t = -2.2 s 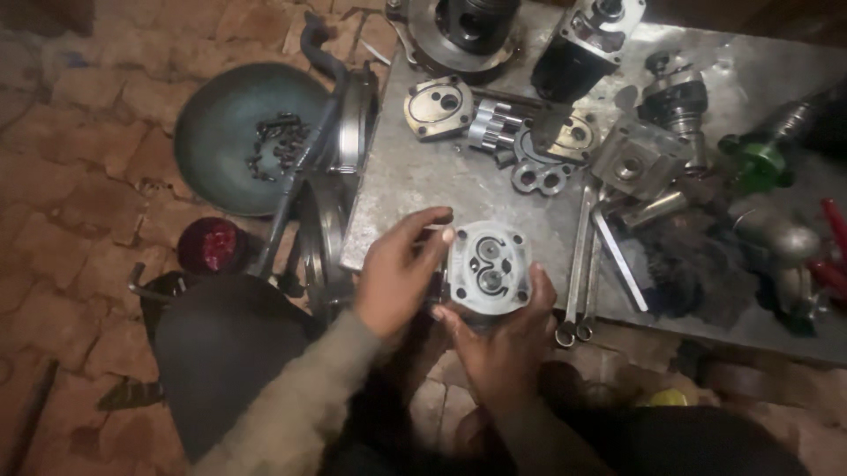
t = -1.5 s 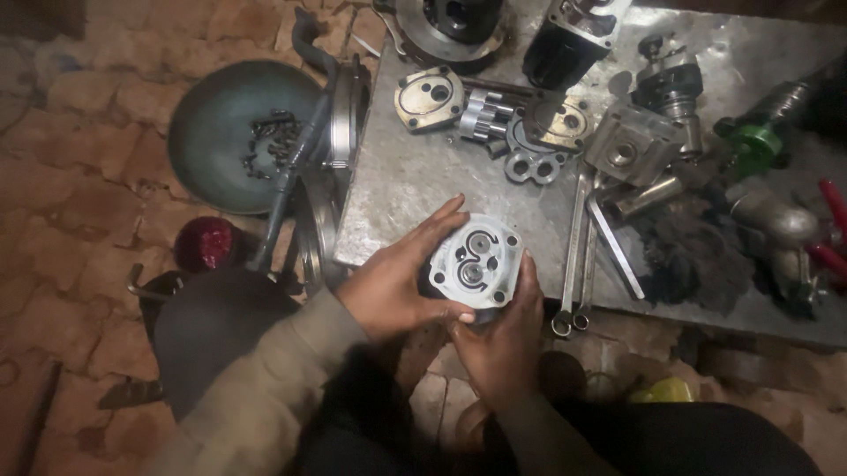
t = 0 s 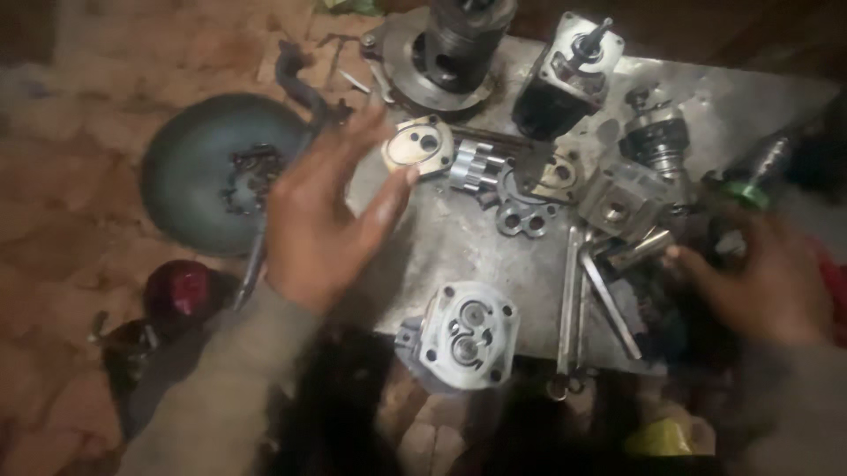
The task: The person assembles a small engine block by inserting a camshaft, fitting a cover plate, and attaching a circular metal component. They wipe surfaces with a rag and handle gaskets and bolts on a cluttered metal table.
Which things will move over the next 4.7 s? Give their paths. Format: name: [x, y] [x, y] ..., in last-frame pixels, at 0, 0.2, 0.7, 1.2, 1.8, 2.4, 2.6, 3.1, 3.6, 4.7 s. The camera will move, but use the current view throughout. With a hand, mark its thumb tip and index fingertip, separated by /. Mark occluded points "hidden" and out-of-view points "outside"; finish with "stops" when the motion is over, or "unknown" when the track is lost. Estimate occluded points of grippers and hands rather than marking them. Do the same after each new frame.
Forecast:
metal housing block with figure-eight bore: [622, 205] [622, 205] [626, 199] [629, 201] [600, 213] [578, 217] [551, 218] [461, 169] [514, 252] [531, 222]
dark grey rag: [682, 301] [682, 301] [682, 301] [682, 301] [682, 301] [682, 301] [682, 301] [710, 290] [566, 235] [489, 354]
left hand: [403, 174]/[383, 128] [407, 189]/[390, 157] [404, 193]/[396, 173] [406, 175]/[406, 166] [537, 251]/[530, 181] [539, 291]/[530, 146] [538, 295]/[518, 150] [430, 165]/[461, 154] [511, 319]/[498, 178] [500, 257]/[500, 162]
right hand: [668, 259]/[717, 207] [654, 280]/[698, 228] [612, 224]/[656, 182] [615, 232]/[657, 207] [642, 233]/[613, 217] [576, 265]/[608, 233] [558, 281]/[590, 231] [672, 312]/[722, 271] [587, 264]/[593, 244] [481, 337]/[465, 305]

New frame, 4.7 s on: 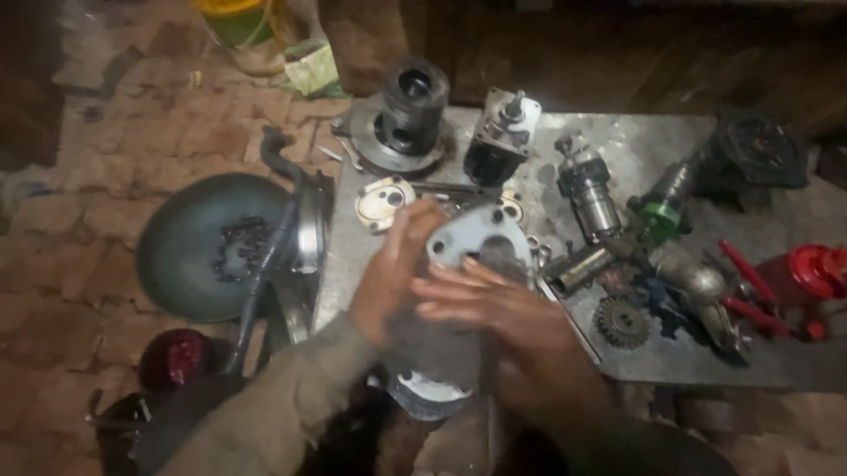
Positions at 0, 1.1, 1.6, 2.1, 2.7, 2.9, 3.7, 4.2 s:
metal housing block with figure-eight bore: [479, 249] [461, 230] [447, 246] [433, 261] [440, 260] [451, 272] [450, 252] [436, 238]
dark grey rag: [443, 341] [525, 234] [437, 257] [469, 247] [602, 200] [478, 235] [525, 232] [510, 239]
left hand: [459, 281]/[446, 204] [505, 326]/[391, 176] [457, 280]/[427, 218] [438, 277]/[423, 214] [450, 284]/[438, 219] [446, 278]/[444, 232] [417, 253]/[442, 225] [419, 241]/[436, 227]
right hand: [439, 333]/[421, 307] [553, 234]/[517, 212] [459, 279]/[469, 198] [470, 260]/[472, 192] [637, 174]/[592, 165] [484, 247]/[490, 203] [517, 235]/[505, 181] [536, 225]/[511, 201]

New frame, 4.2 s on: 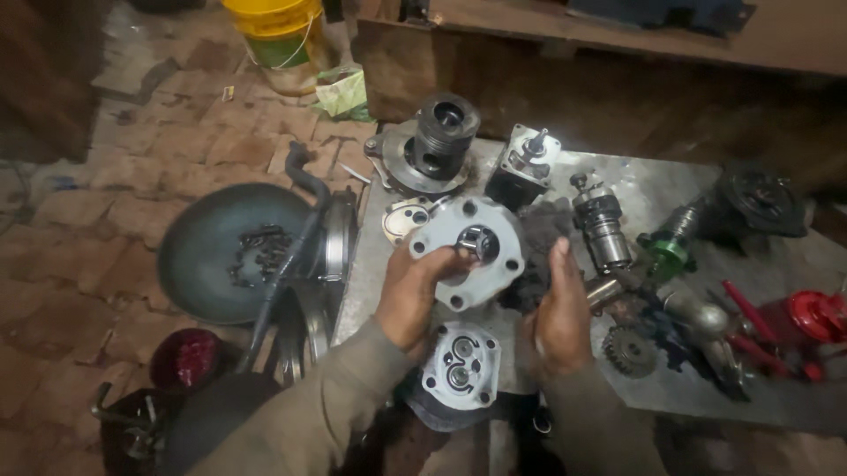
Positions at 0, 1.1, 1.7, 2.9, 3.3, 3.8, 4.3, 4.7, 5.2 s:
metal housing block with figure-eight bore: [467, 251] [447, 250] [436, 265] [423, 223] [411, 214] [413, 206] [437, 248] [430, 269] [359, 249]
dark grey rag: [536, 258] [482, 249] [501, 260] [466, 255] [428, 284] [427, 291] [493, 250] [468, 324] [565, 258]
left hand: [452, 253]/[467, 241] [437, 238]/[439, 225] [420, 247]/[435, 238] [420, 211]/[387, 190] [412, 215]/[373, 187] [423, 238]/[367, 180] [388, 219]/[426, 212] [396, 230]/[469, 239] [325, 209]/[394, 201]
right hand: [561, 247]/[536, 225] [501, 291]/[512, 233] [511, 308]/[518, 268] [475, 304]/[485, 267] [457, 317]/[443, 287] [441, 318]/[441, 265] [478, 292]/[491, 266] [425, 343]/[418, 289] [530, 291]/[555, 240]

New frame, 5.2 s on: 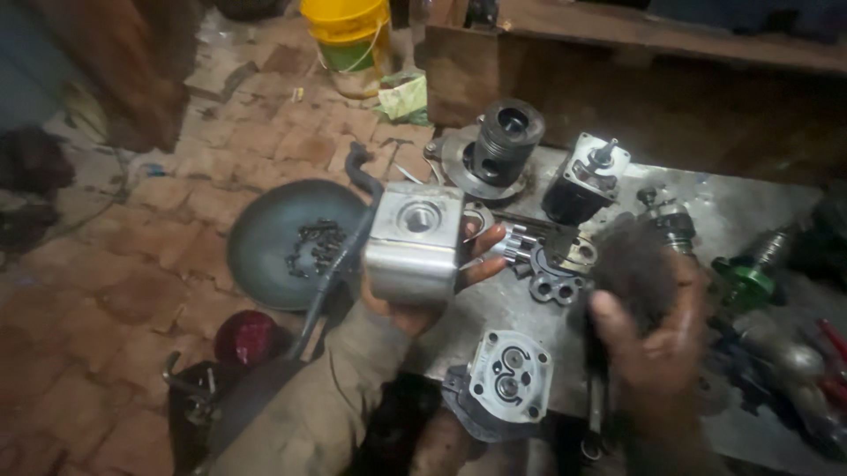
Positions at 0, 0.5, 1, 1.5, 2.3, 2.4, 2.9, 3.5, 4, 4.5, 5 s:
metal housing block with figure-eight bore: [414, 246] [468, 229] [442, 217] [440, 210] [416, 222] [416, 226] [478, 249] [444, 300] [430, 292] [439, 287] [447, 279]
dark grey rag: [633, 271] [486, 280] [509, 274] [496, 238] [589, 312] [576, 320] stops
metal cover plate with oval seal: [569, 251] [569, 251] [569, 251] [569, 251] [569, 251] [569, 251] [569, 251] [569, 251] [569, 251] [568, 242] [590, 230]
left hand: [384, 204]/[451, 201] [453, 237]/[447, 218] [423, 211]/[443, 208] [425, 208]/[446, 206] [399, 220]/[409, 212] [399, 221]/[409, 214] [450, 239]/[458, 218] [431, 289]/[413, 265] [420, 279]/[409, 267] [434, 273]/[420, 261] [452, 262]/[425, 226]
right hand: [590, 303]/[621, 251] [511, 314]/[505, 301] [530, 291]/[515, 264] [518, 276]/[507, 250] [608, 335]/[605, 299] [606, 334]/[608, 305] [555, 346]/[569, 280] [626, 288]/[634, 264] [604, 276]/[615, 261] [548, 264]/[590, 225] [564, 247]/[614, 217]

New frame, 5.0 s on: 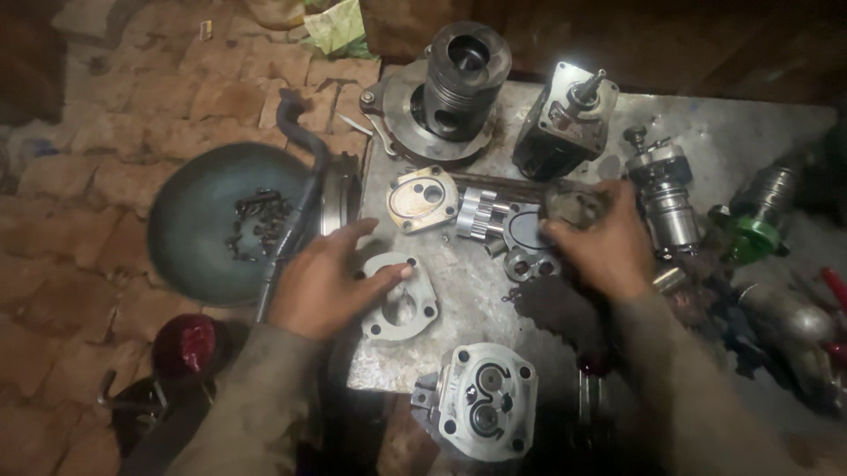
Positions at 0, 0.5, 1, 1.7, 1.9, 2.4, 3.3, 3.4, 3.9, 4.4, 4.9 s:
metal cover plate with oval seal: [574, 209] [540, 312] [534, 322] [543, 327] [526, 322] [510, 320] stops
metal cover plate with oval seal: [422, 200] [438, 201] [416, 219] [401, 223] stops
small cylindrical metal sleeve: [495, 247] [495, 247] [495, 247] [495, 247] [495, 247] [495, 247] [527, 281] [529, 317] [486, 436] stops
left hand: [406, 274]/[370, 225] [444, 238]/[436, 166] [413, 255]/[416, 180] [440, 263]/[417, 190] [423, 264]/[402, 208] [416, 298]/[401, 242] [411, 341]/[399, 295] [424, 351]/[410, 305] [427, 354]/[418, 313] outside/[475, 341] outside/[478, 350]
right hand: [544, 228]/[603, 183] [526, 352]/[548, 285] [524, 367]/[537, 301] [534, 370]/[550, 301] [516, 362]/[532, 297] [513, 314]/[507, 276] [528, 304]/[537, 274] [538, 347]/[540, 309] [498, 456]/[502, 428] [505, 454]/[489, 416] [496, 453]/[495, 413]

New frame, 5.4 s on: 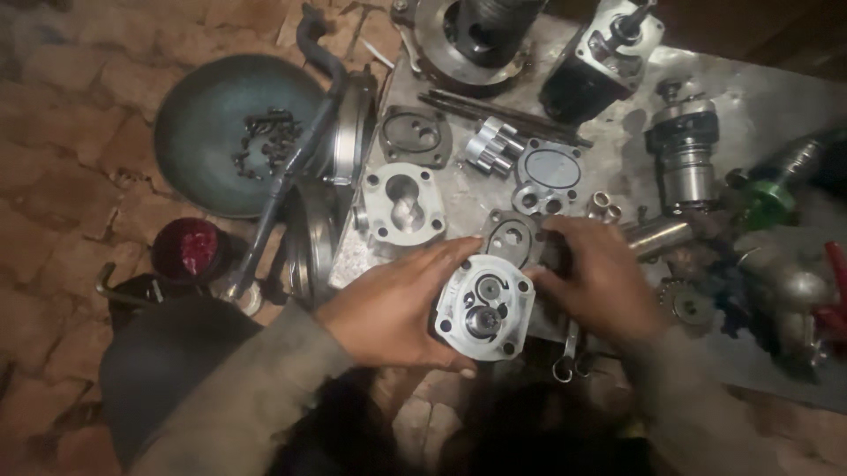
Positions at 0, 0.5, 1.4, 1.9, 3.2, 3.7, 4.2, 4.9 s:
dark grey rag: hidden hidden hidden hidden [461, 165] [439, 227] [634, 186] hidden
metal cover plate with oval seal: [511, 241] [516, 243] [528, 238] [567, 176] hidden [463, 166] [451, 187] [466, 163]
left hand: [468, 378]/[477, 237] [467, 382]/[466, 236] [431, 330]/[403, 265] [484, 78]/[561, 120] [438, 98]/[511, 88] [412, 108]/[486, 88] [392, 107]/[478, 82] [480, 162]/[492, 85]
right hand: [532, 272]/[546, 219] [526, 301]/[523, 214] [530, 270]/[558, 229] [564, 258]/[630, 162] [466, 199]/[474, 166] [463, 265]/[470, 223] [618, 188]/[636, 171] [537, 248]/[549, 198]

